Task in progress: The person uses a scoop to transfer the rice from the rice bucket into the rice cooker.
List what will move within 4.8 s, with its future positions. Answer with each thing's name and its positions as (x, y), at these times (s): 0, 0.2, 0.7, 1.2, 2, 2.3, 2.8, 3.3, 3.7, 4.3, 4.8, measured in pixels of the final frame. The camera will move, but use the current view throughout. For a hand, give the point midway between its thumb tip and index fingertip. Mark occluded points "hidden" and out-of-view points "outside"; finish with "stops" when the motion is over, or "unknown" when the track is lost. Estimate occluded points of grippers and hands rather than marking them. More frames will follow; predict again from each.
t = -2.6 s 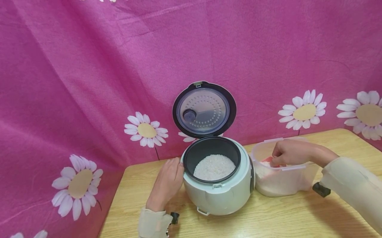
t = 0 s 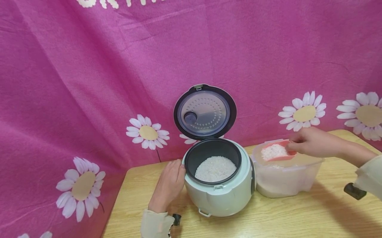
pink plastic rice scoop: (279, 152) (280, 150) (274, 147) (257, 142) (245, 143) (243, 142) (241, 140) (238, 136) (239, 136) (252, 135) (268, 135)
right hand: (290, 150) (290, 148) (286, 146) (271, 142) (258, 139) (255, 138) (253, 135) (251, 133) (251, 134) (266, 132) (282, 133)

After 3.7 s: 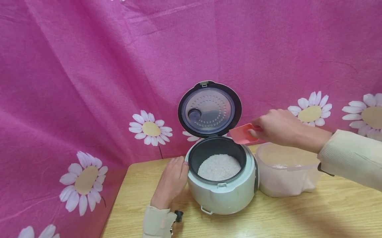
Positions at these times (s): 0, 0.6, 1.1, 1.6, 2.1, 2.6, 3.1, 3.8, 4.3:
pink plastic rice scoop: (244, 134) (257, 134) (273, 134) (282, 139) (285, 148) (284, 156) (282, 159) (276, 162) (273, 163)
right hand: (256, 133) (272, 132) (288, 132) (297, 137) (299, 144) (292, 151) (285, 156) (278, 160) (276, 161)

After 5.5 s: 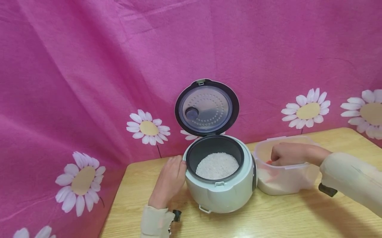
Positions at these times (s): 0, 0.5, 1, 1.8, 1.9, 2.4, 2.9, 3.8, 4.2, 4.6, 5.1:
pink plastic rice scoop: (270, 165) (270, 165) (270, 165) (270, 164) (270, 164) (271, 163) (271, 164) (272, 162) (272, 160) stops
right hand: (274, 165) (275, 162) (275, 162) (275, 161) (275, 161) (275, 161) (275, 161) (277, 160) (278, 157) (280, 156) (284, 153)

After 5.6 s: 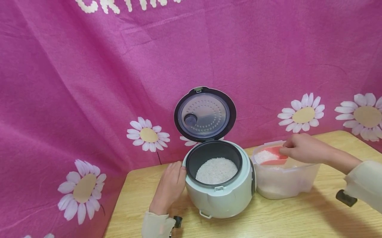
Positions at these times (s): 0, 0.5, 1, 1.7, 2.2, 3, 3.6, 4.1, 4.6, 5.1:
pink plastic rice scoop: (272, 157) (277, 151) (277, 145) (246, 143) (227, 148) (218, 145) (230, 143) (244, 140) (261, 139) (274, 144)
right hand: (285, 152) (291, 149) (291, 145) (261, 143) (241, 145) (228, 146) (244, 142) (258, 139) (275, 140) (287, 144)

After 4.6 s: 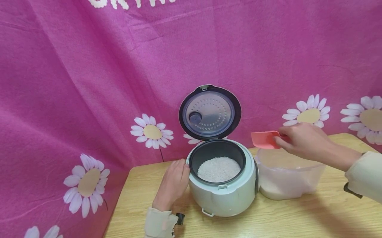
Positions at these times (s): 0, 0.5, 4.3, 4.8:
pink plastic rice scoop: (266, 139) (279, 144) (280, 169) hidden
right hand: (280, 140) (292, 144) (281, 167) unknown

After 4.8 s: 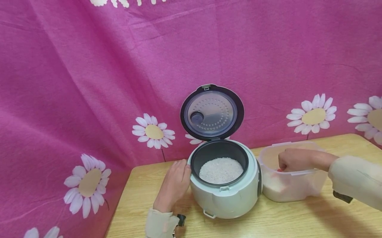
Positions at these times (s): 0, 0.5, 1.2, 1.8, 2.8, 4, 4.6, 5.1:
pink plastic rice scoop: hidden hidden (276, 170) (275, 169) (275, 169) (277, 165) (277, 163) (279, 162)

